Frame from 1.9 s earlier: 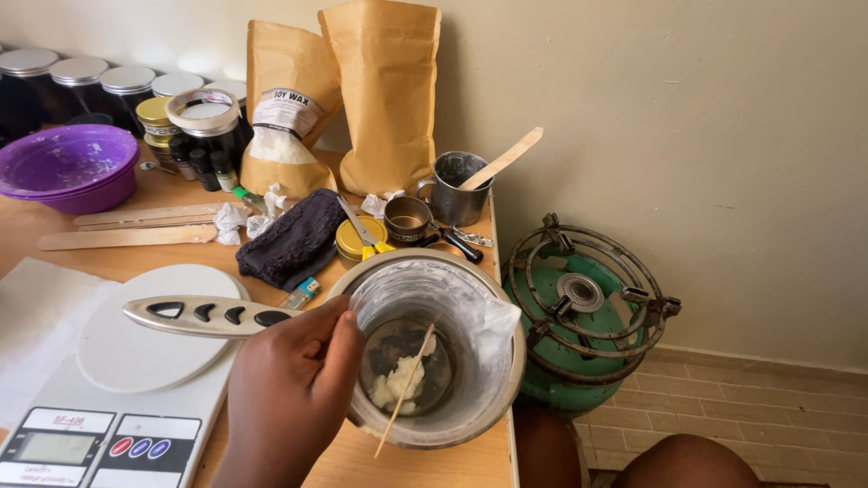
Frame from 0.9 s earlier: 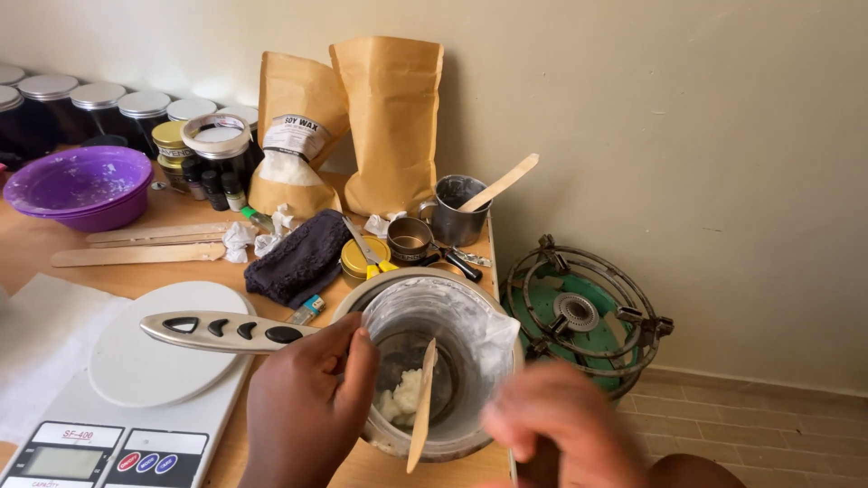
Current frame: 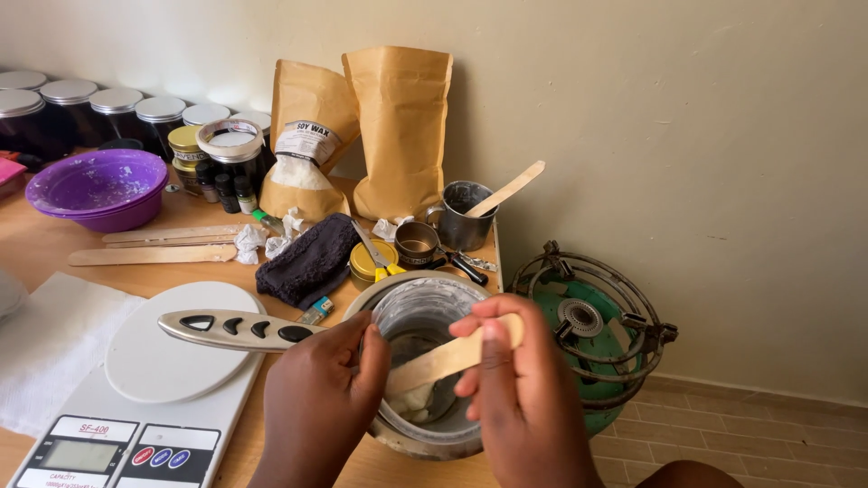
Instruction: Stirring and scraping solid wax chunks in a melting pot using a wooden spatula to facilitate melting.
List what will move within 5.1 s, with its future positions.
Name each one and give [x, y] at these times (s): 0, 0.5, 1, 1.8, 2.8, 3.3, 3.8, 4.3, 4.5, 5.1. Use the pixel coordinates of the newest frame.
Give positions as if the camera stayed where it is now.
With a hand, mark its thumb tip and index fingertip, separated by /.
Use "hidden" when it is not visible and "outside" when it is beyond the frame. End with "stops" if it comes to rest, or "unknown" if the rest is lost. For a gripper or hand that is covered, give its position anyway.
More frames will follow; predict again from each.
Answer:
wooden spatula: [450, 357] [458, 359] [465, 361] [480, 371] [501, 337] [469, 377] [488, 346] [485, 350] [489, 374] [470, 386]
left hand: [372, 333]/[376, 359] [380, 338]/[367, 374] stops
right hand: [493, 328]/[470, 318] [503, 378]/[452, 355] [503, 341]/[477, 344] [508, 350]/[481, 361] [555, 308]/[535, 312] [508, 336]/[488, 342] [528, 331]/[503, 336] [515, 334]/[493, 342] [522, 342]/[499, 353] [497, 363]/[479, 373]

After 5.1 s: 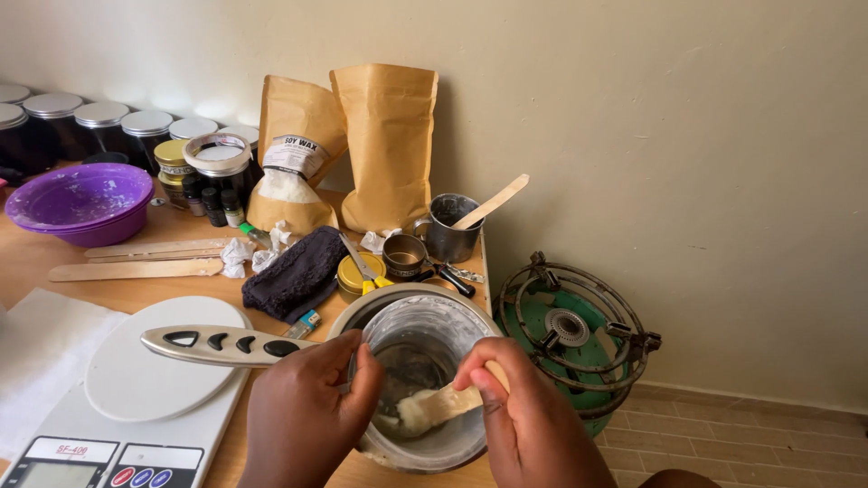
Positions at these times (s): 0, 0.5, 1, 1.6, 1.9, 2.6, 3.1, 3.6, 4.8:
wooden spatula: [454, 399] [433, 369] [441, 345] [425, 378] [426, 358] [467, 361] [476, 309] [517, 257] [518, 279]
right hand: [481, 375]/[464, 385] [458, 360]/[435, 364] [452, 334]/[437, 325] [431, 332]/[418, 356] [451, 356]/[412, 346] [496, 313]/[477, 321] [506, 264]/[489, 274] [553, 189]/[538, 208] [573, 225]/[559, 233]

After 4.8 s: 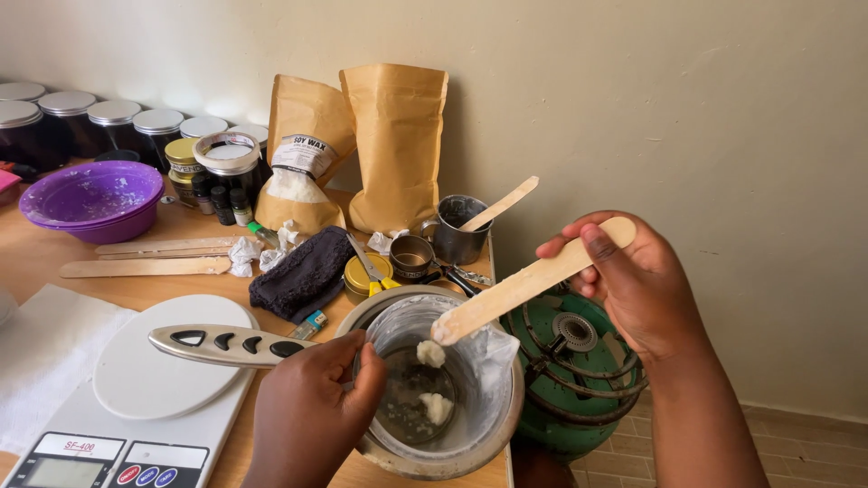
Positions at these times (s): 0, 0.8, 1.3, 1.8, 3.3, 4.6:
wooden spatula: [529, 283] [572, 281] [492, 307] [563, 267] [476, 309] [497, 326]
right hand: [587, 229]/[571, 237] [677, 229]/[642, 242] [544, 253]/[529, 263] [616, 220]/[607, 224] [517, 262]/[509, 267] [550, 267]/[539, 267]

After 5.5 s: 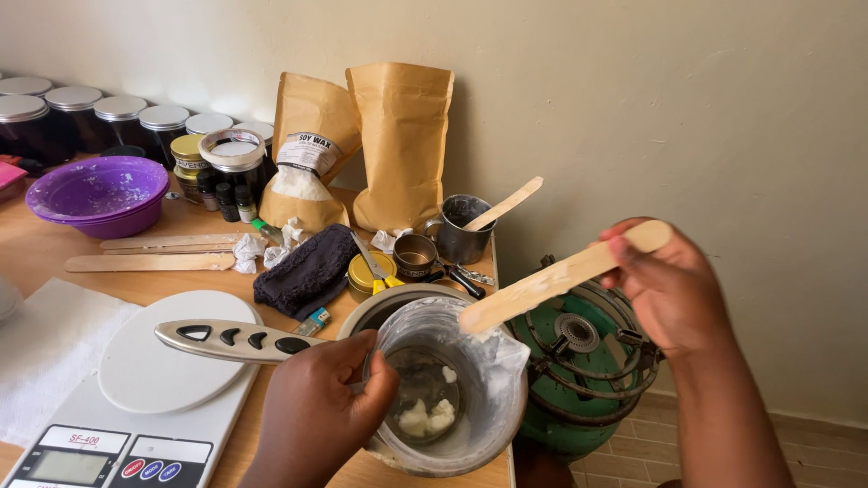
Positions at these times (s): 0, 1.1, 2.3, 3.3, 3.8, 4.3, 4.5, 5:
wooden spatula: [560, 278] [535, 280] [517, 292] [466, 291] [494, 306] [455, 296] [458, 296] [414, 321]
wax-coated metal melting pitcher: [449, 381] [438, 370] [441, 370] [449, 376] [439, 366] [449, 379] stops
left hand: [379, 364]/[351, 390] [374, 360]/[350, 391] [376, 361]/[357, 392] [377, 361]/[353, 393] [365, 353]/[351, 390] [371, 353]/[351, 394] [367, 351]/[355, 394] [367, 347]/[368, 386]
right hand: [617, 244]/[613, 241] [573, 231]/[563, 236] [552, 249]/[541, 248] [485, 252]/[471, 253] [510, 255]/[498, 264] [469, 257]/[453, 257] [488, 258]/[475, 258] [417, 313]/[408, 329]

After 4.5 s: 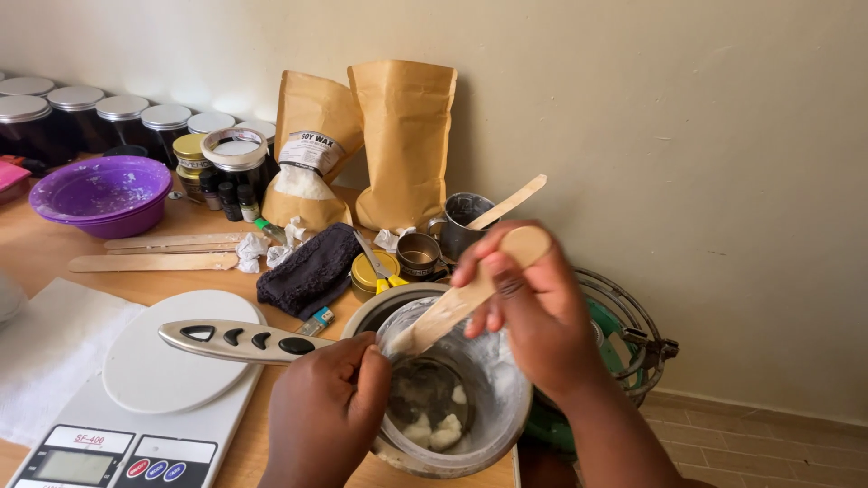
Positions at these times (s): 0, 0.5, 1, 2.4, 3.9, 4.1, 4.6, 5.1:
wooden spatula: [462, 298] [419, 324] [438, 347] [454, 385] [475, 373] [492, 357] [540, 277] [580, 271]
left hand: [371, 353]/[359, 396] [371, 349]/[371, 389] [368, 351]/[361, 392] [381, 360]/[358, 398] stops
right hand: [493, 259]/[480, 259] [421, 316]/[413, 332] [427, 349]/[421, 368] [477, 350]/[450, 368] [516, 327]/[499, 338] [525, 317]/[509, 329] [584, 216]/[574, 230] [668, 205]/[642, 223]

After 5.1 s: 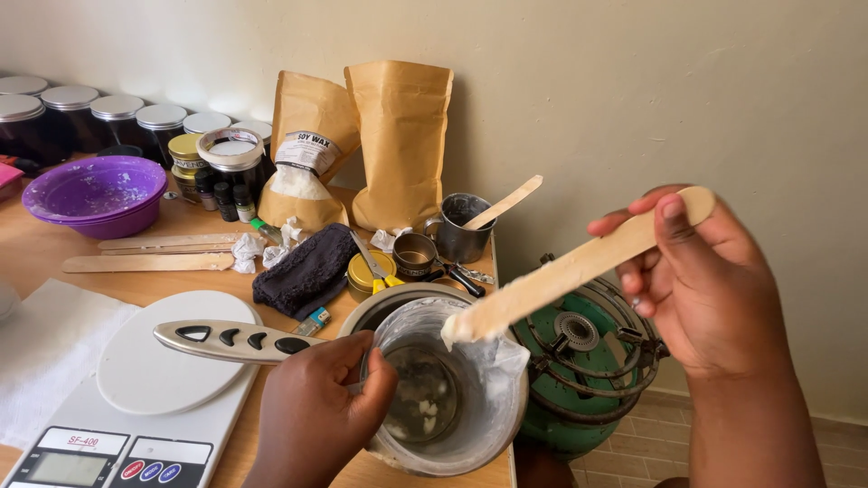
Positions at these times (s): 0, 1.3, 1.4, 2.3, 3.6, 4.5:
wooden spatula: [575, 268] [577, 260] [599, 260] [497, 279] [509, 310] [478, 310]
right hand: [662, 203]/[636, 221] [629, 211]/[611, 225] [659, 212]/[630, 227] [527, 237]/[499, 251] [541, 269]/[515, 282] [497, 289]/[477, 302]

